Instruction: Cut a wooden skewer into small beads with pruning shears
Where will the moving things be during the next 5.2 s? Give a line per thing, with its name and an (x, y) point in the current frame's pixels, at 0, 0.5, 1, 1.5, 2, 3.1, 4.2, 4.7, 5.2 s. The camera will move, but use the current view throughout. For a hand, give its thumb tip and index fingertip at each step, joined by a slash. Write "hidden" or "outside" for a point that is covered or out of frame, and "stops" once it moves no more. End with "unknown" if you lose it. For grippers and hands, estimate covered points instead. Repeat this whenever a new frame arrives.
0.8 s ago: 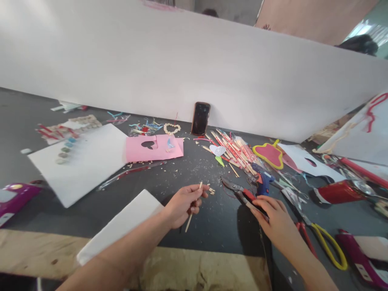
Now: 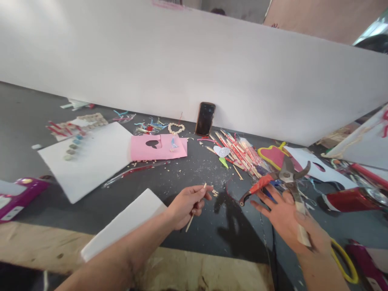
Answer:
wooden skewer: (196, 208) (197, 197) (194, 203) (193, 206) (210, 200) (215, 206) stops
red-handled pruning shears: (285, 186) (255, 185) (235, 187) stops
small wooden bead: hidden hidden hidden (214, 190) (217, 198) (217, 204) stops
left hand: (208, 187)/(212, 190) (205, 184)/(205, 188) (206, 185)/(205, 188) (205, 186)/(205, 188) (215, 197)/(214, 202) (219, 203)/(216, 212) stops
right hand: (290, 200)/(270, 191) (249, 203)/(247, 190) (238, 195)/(239, 191) (213, 182)/(212, 187) (222, 200)/(219, 203) (219, 204)/(216, 207) stops

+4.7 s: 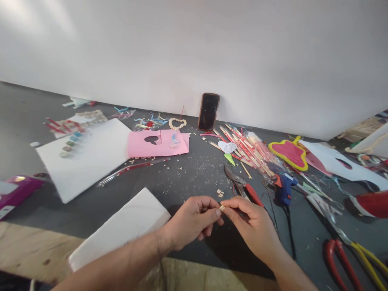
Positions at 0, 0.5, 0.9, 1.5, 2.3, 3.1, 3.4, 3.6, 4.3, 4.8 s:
wooden skewer: (220, 209) (220, 209) (220, 209) (221, 210) (220, 210) (221, 210) (220, 210) (220, 210) (218, 200) (214, 193)
small wooden bead: (222, 208) (223, 208) (223, 208) (223, 208) (222, 208) (222, 208) (222, 208) (222, 209) (222, 195) hidden
left hand: (224, 209)/(221, 218) (224, 209)/(222, 216) (223, 208)/(221, 216) (224, 209)/(221, 218) (224, 210)/(221, 218) (225, 210)/(221, 218) (226, 210)/(222, 218) (226, 210)/(221, 218) (220, 202)/(217, 211) (216, 195)/(214, 204)
right hand: (224, 209)/(220, 207) (225, 208)/(220, 206) (226, 209)/(221, 209) (225, 208)/(221, 207) (225, 209)/(220, 208) (225, 208)/(220, 208) (225, 208)/(221, 208) (225, 208)/(221, 208) (232, 201)/(223, 196) (247, 200)/(247, 199)

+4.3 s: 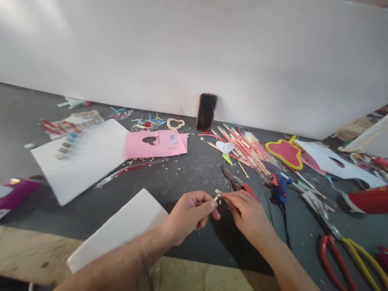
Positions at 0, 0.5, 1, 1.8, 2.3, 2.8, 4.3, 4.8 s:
wooden skewer: (215, 200) (212, 193) (212, 193) (210, 190) (211, 198) (212, 200) (214, 203) (215, 204)
red-handled pruning shears: (239, 184) (239, 186) (265, 186) (241, 213) (239, 216) (240, 216) (237, 219) (237, 218)
left hand: (218, 201)/(214, 210) (214, 195)/(212, 203) (215, 194)/(211, 203) (212, 189)/(213, 198) (216, 196)/(215, 210) (215, 200)/(216, 214) (218, 205)/(215, 217) (218, 206)/(219, 210)
right hand: (229, 200)/(221, 195) (244, 199)/(244, 198) (265, 199)/(263, 192) (263, 246)/(238, 214) (264, 246)/(239, 219) (250, 236)/(245, 203) (256, 243)/(238, 204) (256, 244)/(239, 209)

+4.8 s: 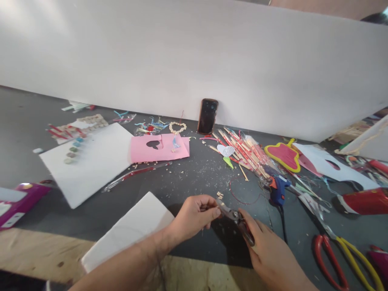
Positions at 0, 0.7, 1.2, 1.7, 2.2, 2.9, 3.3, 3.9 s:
wooden skewer: (217, 207) (214, 207) (216, 206) (215, 207) (217, 207) (214, 197) (212, 195) (207, 186)
red-handled pruning shears: (238, 220) (237, 220) (237, 219) (237, 220) (236, 222) (255, 201) stops
left hand: (220, 210)/(221, 213) (219, 207)/(217, 218) (221, 208)/(220, 214) (220, 208)/(218, 221) (221, 207)/(217, 218) (217, 197)/(215, 204) (215, 193)/(214, 201) (209, 183)/(209, 193)
right hand: (255, 244)/(239, 211) (258, 242)/(240, 205) (254, 242)/(237, 211) (257, 244)/(239, 205) (249, 240)/(236, 215) (254, 198)/(255, 190) (230, 132)/(228, 131) (222, 128)/(223, 126)

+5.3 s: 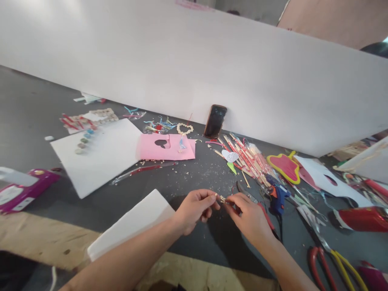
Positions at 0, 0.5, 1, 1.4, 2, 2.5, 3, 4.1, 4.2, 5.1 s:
wooden skewer: (215, 196) (209, 214) (220, 206) stops
left hand: (219, 195)/(220, 200) (224, 201)/(224, 209) (226, 205)/(224, 213) (226, 205)/(223, 213) (223, 207)/(220, 215) (223, 209)/(223, 214) (223, 208)/(224, 213) stops

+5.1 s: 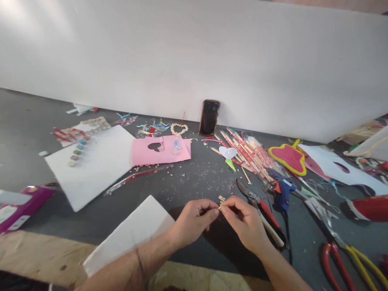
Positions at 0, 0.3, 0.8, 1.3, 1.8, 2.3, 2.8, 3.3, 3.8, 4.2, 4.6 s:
wooden skewer: (218, 209) (218, 209) (218, 209) (218, 209) (217, 204) (217, 204) (220, 207) (219, 206) (214, 199) (214, 199) (215, 204)
red-handled pruning shears: (261, 208) (261, 208) (261, 208) (261, 208) (261, 208) (261, 213) (262, 208) (280, 220) (248, 225) (246, 229) (244, 228)
small wooden bead: (220, 208) (220, 208) (220, 208) (220, 208) (223, 200) hidden hidden hidden hidden hidden hidden
left hand: (221, 209)/(221, 217) (219, 209)/(221, 218) (219, 209)/(220, 217) (217, 209)/(219, 219) (217, 205)/(219, 216) (218, 206)/(218, 216) (221, 208)/(220, 221) (222, 208)/(221, 218) (215, 200)/(218, 210) (214, 199)/(218, 208) (217, 206)/(219, 215)
right hand: (223, 207)/(221, 212) (223, 206)/(221, 213) (223, 206)/(222, 213) (222, 206)/(221, 212) (228, 201)/(225, 203) (270, 212)/(263, 209) (268, 223)/(268, 225) (278, 250)/(272, 232) (265, 259)/(245, 222) (266, 261)/(242, 226) (263, 259)/(241, 229)

